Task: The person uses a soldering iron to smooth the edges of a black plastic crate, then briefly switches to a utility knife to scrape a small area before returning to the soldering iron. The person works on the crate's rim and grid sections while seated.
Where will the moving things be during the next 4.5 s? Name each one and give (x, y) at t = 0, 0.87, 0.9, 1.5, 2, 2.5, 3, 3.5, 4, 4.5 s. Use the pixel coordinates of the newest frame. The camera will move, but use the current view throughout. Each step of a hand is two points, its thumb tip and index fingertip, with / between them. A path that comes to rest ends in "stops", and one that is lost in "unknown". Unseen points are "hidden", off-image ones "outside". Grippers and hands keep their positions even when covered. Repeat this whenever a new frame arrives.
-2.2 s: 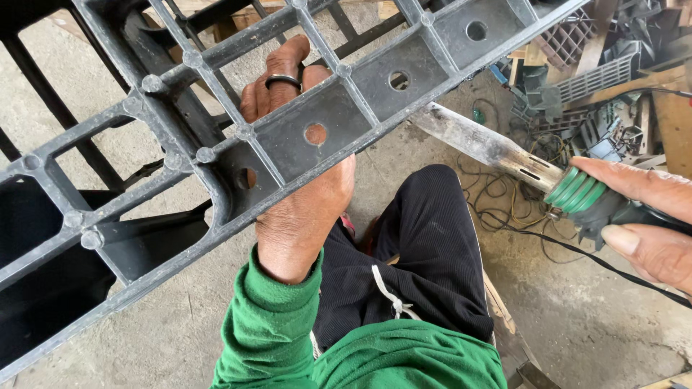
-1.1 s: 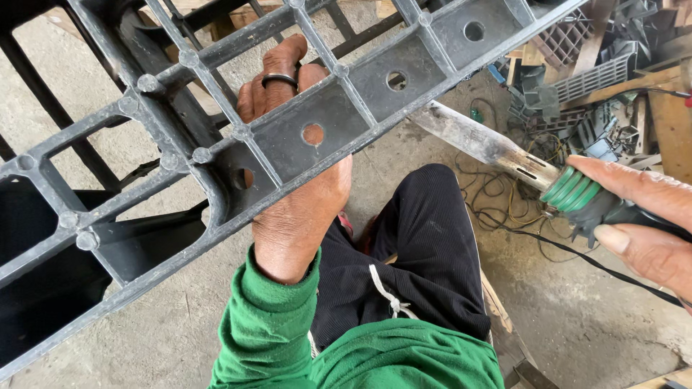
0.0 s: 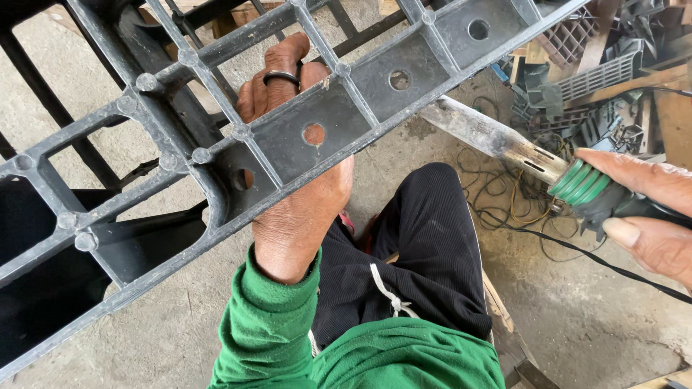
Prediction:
green-collared soldering iron: (562, 176) (578, 176) (578, 176) (557, 208) (542, 222) (546, 218) (481, 236) (464, 225) (471, 222) (550, 197)
left hand: (340, 104)/(323, 73) (338, 106)/(324, 72) (338, 106)/(324, 72) (342, 104)/(321, 72) (339, 93)/(323, 70) (344, 102)/(323, 65) (351, 112)/(344, 91) (332, 119)/(331, 126) (338, 119)/(345, 116) (337, 123)/(325, 104)
right hand: (606, 229)/(587, 164) (633, 225)/(606, 167) (631, 227)/(605, 167) (598, 262)/(579, 194) (579, 282)/(570, 218) (579, 279)/(573, 218) (493, 276)/(504, 230) (474, 255)/(485, 216) (482, 255)/(493, 212) (591, 244)/(571, 186)

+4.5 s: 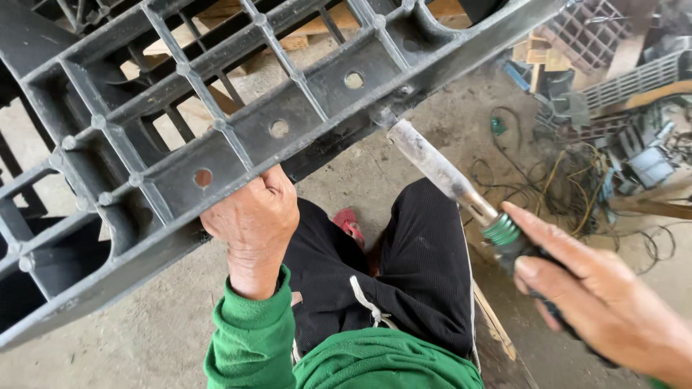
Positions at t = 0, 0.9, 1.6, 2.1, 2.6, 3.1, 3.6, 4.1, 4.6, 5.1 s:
green-collared soldering iron: (492, 221) (537, 189) (542, 187) (518, 207) (494, 208) (484, 216) (516, 186) (523, 215) (479, 228) (477, 218)
left hand: (260, 150)/(247, 135) (266, 141)/(254, 131) (250, 207)/(245, 181) (257, 181)/(240, 149) (252, 183)/(237, 152) (249, 179)/(232, 151) (246, 183)/(231, 153) (248, 179)/(228, 155) (334, 237)/(321, 219) (490, 263)/(506, 260)
right hand: (526, 272)/(515, 211) (583, 246)/(567, 186) (580, 238)/(573, 189) (562, 263)/(545, 202) (539, 257)/(514, 192) (536, 267)/(509, 195) (559, 236)/(535, 168) (558, 270)/(549, 209) (501, 274)/(494, 216) (504, 266)/(500, 207)

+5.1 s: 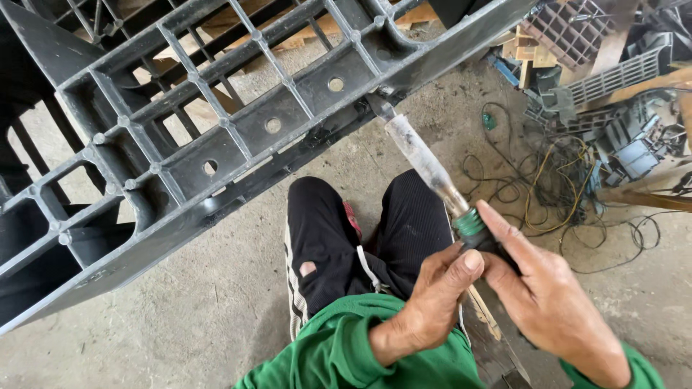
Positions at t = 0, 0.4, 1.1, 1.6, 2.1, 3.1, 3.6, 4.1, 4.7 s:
green-collared soldering iron: (463, 214) (453, 226) (478, 203) (478, 195) (475, 201) (460, 205) (426, 222) (479, 214) (465, 218)
left hand: (474, 257)/(491, 256) (471, 255)/(498, 241) (490, 233)/(513, 246) (495, 227)/(522, 234) (493, 236)/(509, 255) (473, 240)/(487, 244) (438, 254)/(447, 241) (496, 243)/(507, 238) (489, 249)/(500, 253)
right hand: (487, 260)/(484, 204) (482, 275)/(471, 213) (519, 268)/(514, 198) (518, 261)/(501, 178) (526, 263)/(517, 200) (486, 262)/(483, 198) (436, 267)/(445, 217) (503, 265)/(502, 204) (500, 263)/(488, 206)

